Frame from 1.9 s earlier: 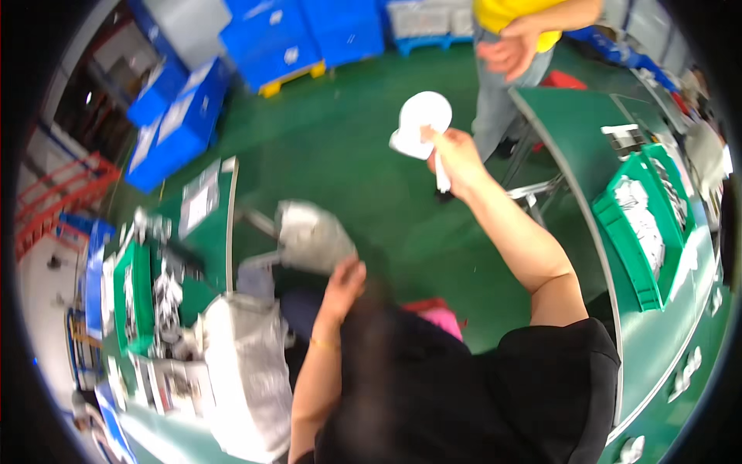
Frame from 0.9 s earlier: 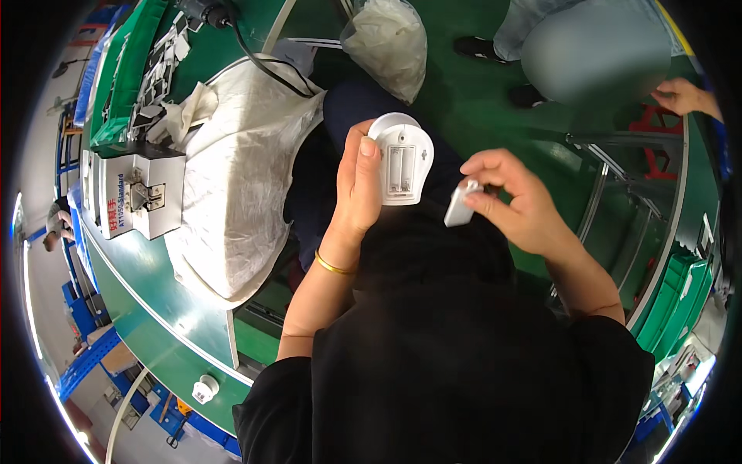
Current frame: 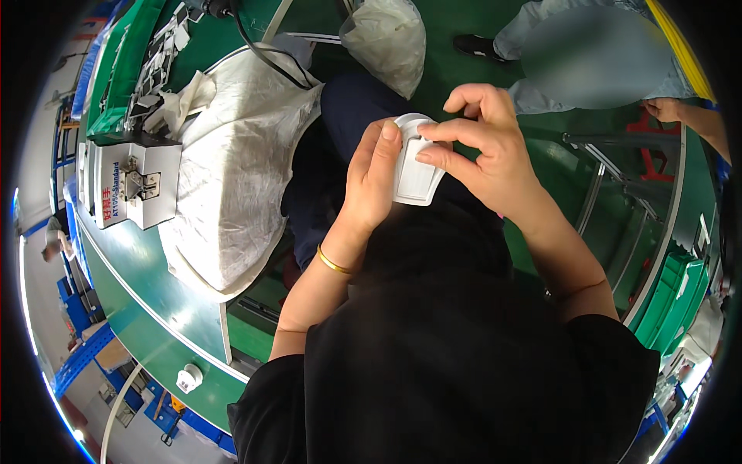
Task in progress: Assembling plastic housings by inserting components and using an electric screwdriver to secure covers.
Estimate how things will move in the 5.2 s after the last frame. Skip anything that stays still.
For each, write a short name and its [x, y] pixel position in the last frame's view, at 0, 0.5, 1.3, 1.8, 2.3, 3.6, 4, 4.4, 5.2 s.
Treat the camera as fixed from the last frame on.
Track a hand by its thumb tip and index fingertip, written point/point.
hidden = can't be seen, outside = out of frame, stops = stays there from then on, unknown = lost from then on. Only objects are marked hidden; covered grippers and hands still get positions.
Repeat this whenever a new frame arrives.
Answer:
white plastic housing: [416, 159] [415, 158] [254, 211] [183, 237] [188, 255] [186, 239] [190, 220] [200, 220] [221, 211]
white plastic housing: [189, 377] [189, 377] [189, 377] [189, 377] [166, 361] [126, 245] stops
white plastic housing: hidden hidden hidden [283, 449] [283, 449] [164, 336] [147, 288] [154, 284] [154, 284]
dark electric screwdriver: [213, 6] [213, 6] [213, 6] [213, 6] [213, 6] [213, 6] [213, 6] [213, 6] outside
white battery cover: [417, 171] [415, 169] [272, 232] [194, 245] [195, 257] [192, 241] [197, 222] [208, 225] [228, 214]
left hand: [388, 124]/[408, 125] [385, 121]/[410, 126] [255, 229]/[222, 178] [173, 272]/[152, 256] [171, 344]/[166, 361] [163, 324]/[159, 337] [159, 262]/[132, 293] [237, 226]/[171, 221] [254, 213]/[205, 205]
right hand: [428, 151]/[428, 128] [424, 156]/[420, 130] [263, 222]/[244, 147] [172, 241]/[163, 209] [176, 256]/[170, 238] [172, 239]/[167, 221] [170, 215]/[172, 195] [188, 201]/[188, 188] outside

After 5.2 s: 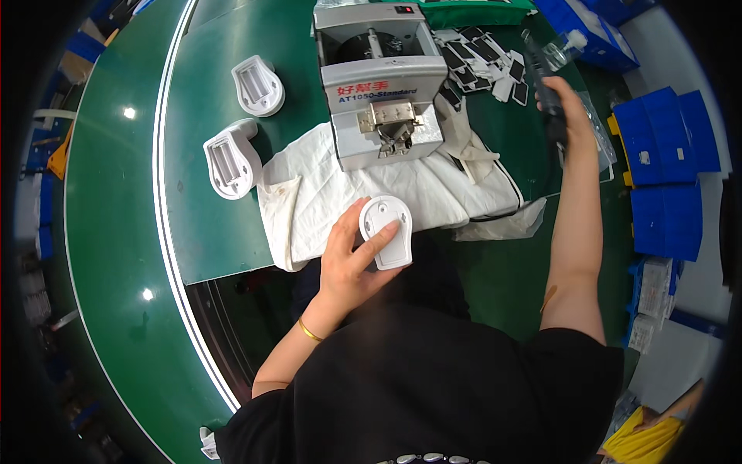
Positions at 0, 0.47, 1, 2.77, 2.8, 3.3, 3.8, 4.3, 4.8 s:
white plastic housing: [386, 231] [391, 230] [395, 229] [394, 228] [397, 228] [403, 228] [399, 224] [390, 231] [389, 236]
dark electric screwdriver: [547, 93] [500, 31] [462, 38] [538, 113] [557, 113] [527, 120] [537, 126] stops
small white wiping cloth: hidden hidden hidden hidden hidden hidden hidden [586, 71] [579, 45]
white battery cover: [390, 242] [394, 242] [398, 241] [396, 240] [399, 240] [406, 239] [402, 235] [393, 244] [392, 247]
left hand: [396, 260]/[397, 224] [399, 259]/[401, 222] [401, 259]/[404, 223] [403, 258]/[404, 221] [405, 257]/[405, 221] [409, 256]/[411, 219] [407, 254]/[408, 218] [400, 259]/[395, 224] [400, 263]/[398, 227]
right hand: [545, 77]/[539, 84] [405, 51]/outside [411, 40]/outside [538, 83]/[537, 57] [560, 69]/[558, 56] [515, 102]/[519, 102] [477, 151]/[478, 142] [591, 49]/[590, 51] [589, 51]/[582, 44]

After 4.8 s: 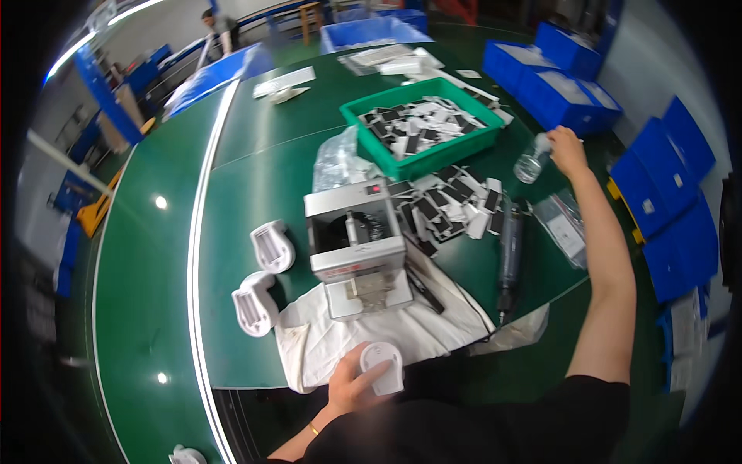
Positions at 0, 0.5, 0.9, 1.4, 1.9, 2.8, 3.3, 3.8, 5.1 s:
white plastic housing: [381, 368] [381, 361] [384, 366] [386, 365] [388, 364] [387, 362] [379, 363] [380, 363] [274, 350]
small white wiping cloth: [545, 142] [550, 131] [412, 359] [420, 355] [421, 359] [426, 328] [425, 374] [416, 397] [475, 266]
left hand: [394, 388]/[387, 362] [399, 382]/[392, 355] [400, 384]/[394, 359] [398, 385]/[395, 358] [396, 384]/[396, 358] [395, 383]/[394, 358] [398, 378]/[357, 340] [398, 378]/[354, 336] [260, 352]/[257, 341]
right hand: [554, 144]/[547, 139] [551, 118]/[547, 113] [396, 346]/[390, 339] [393, 339]/[393, 336] [393, 338]/[394, 333] [395, 317]/[398, 313] [414, 356]/[404, 353] [408, 387]/[393, 386] [318, 392]/[299, 334]

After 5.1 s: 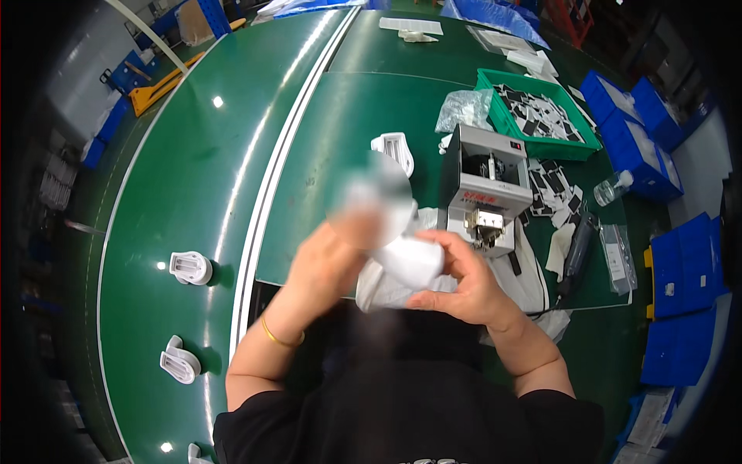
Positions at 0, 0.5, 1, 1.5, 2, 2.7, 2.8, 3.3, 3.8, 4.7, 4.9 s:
white plastic housing: [400, 246] [386, 78] [410, 49] stops
white plastic housing: [190, 268] [190, 268] [190, 268] [237, 235] [461, 288] [463, 287] [463, 289] [470, 294] [467, 297] [457, 304] [458, 303]
dark electric screwdriver: [577, 253] [577, 253] [577, 253] [577, 253] [577, 253] [577, 253] [577, 253] [577, 253] [577, 250] [552, 196] [545, 201]
white battery cover: hidden hidden hidden hidden [540, 208] [467, 298] [464, 300] [464, 311] [461, 305] [457, 313] [458, 313]
left hand: [364, 248]/[378, 232] [387, 93]/[374, 84] [270, 171]/[257, 139] [230, 259]/[216, 229] [447, 299]/[451, 273] [458, 317]/[457, 253] [458, 318]/[460, 256] [458, 308]/[461, 261] [467, 344]/[451, 251] [455, 330]/[473, 292] [455, 331]/[475, 300]
right hand: [412, 306]/[420, 242] [497, 293]/[503, 271] [491, 293]/[490, 274] [472, 289]/[472, 284] [537, 206]/[542, 198] [482, 294]/[481, 278] [480, 297]/[480, 279] [473, 302]/[486, 251] [572, 247]/[590, 242] [521, 205]/[530, 175] [520, 194]/[545, 149]

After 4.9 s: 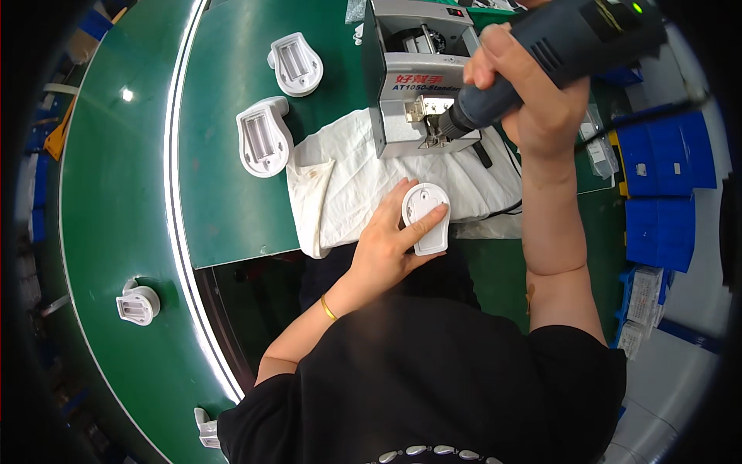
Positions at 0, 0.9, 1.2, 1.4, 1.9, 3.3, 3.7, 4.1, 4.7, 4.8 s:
white plastic housing: [425, 218] [430, 217] [430, 218] [431, 218] [423, 211] outside outside hidden hidden hidden
white plastic housing: [138, 303] [138, 303] [138, 303] [138, 303] [138, 303] [124, 256] [129, 212] [389, 163] [435, 192] [441, 191]
dark electric screwdriver: [545, 60] [543, 173] [522, 164] [525, 170] [605, 99] [569, 122] stops
white battery cover: hidden hidden hidden hidden hidden hidden [477, 72] [517, 66] [423, 201] [424, 200]
left hand: [431, 251]/[446, 211] [435, 247]/[445, 209] [435, 247]/[444, 208] [436, 248]/[445, 209] [417, 246]/[442, 240] [123, 273]/[103, 237] [130, 219]/[112, 197] [410, 207]/[360, 122] [430, 213]/[407, 139] [436, 217]/[412, 137]
right hand: [485, 60]/[506, 3] [491, 164]/[516, 101] [468, 167]/[494, 115] [458, 170]/[482, 122] [587, 67]/[593, 68] [533, 81]/[535, 77] [467, 81]/[479, 60] [529, 61]/[536, 43] [446, 183]/[441, 155] [441, 185]/[437, 142]

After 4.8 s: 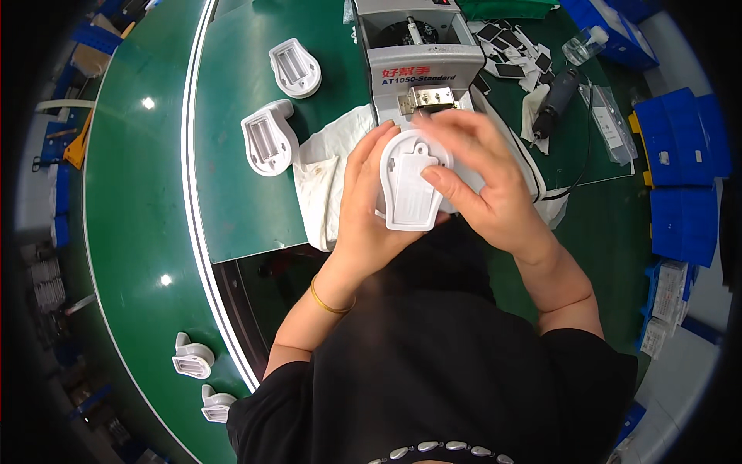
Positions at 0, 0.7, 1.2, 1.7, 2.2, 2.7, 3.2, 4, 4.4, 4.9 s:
white plastic housing: [415, 180] [446, 196] [425, 189] [425, 208] [427, 208] [426, 207] [424, 207] [403, 209] [223, 14] outside
dark electric screwdriver: [556, 101] [556, 101] [571, 98] [495, 25] [514, 65] [518, 145] [515, 142] [580, 94] [550, 112] [554, 128]
white battery cover: [414, 189] [445, 207] [424, 201] [429, 221] [433, 221] [436, 222] [436, 222] hidden hidden hidden
left hand: [434, 206]/[400, 129] [456, 242]/[429, 139] [442, 243]/[397, 149] [434, 249]/[437, 198] [434, 242]/[442, 198] [434, 240]/[443, 196] [435, 240]/[442, 197] [403, 234]/[428, 220] [233, 52]/[217, 47] [278, 25]/[258, 15]
right hand: [432, 175]/[423, 132] [473, 153]/[471, 106] [569, 88]/[559, 83] [462, 42]/outside [500, 87]/[503, 13] [453, 149]/[467, 115] [440, 151]/[460, 100] [563, 72]/[569, 74] [551, 95]/[566, 88] [568, 91]/[568, 80]

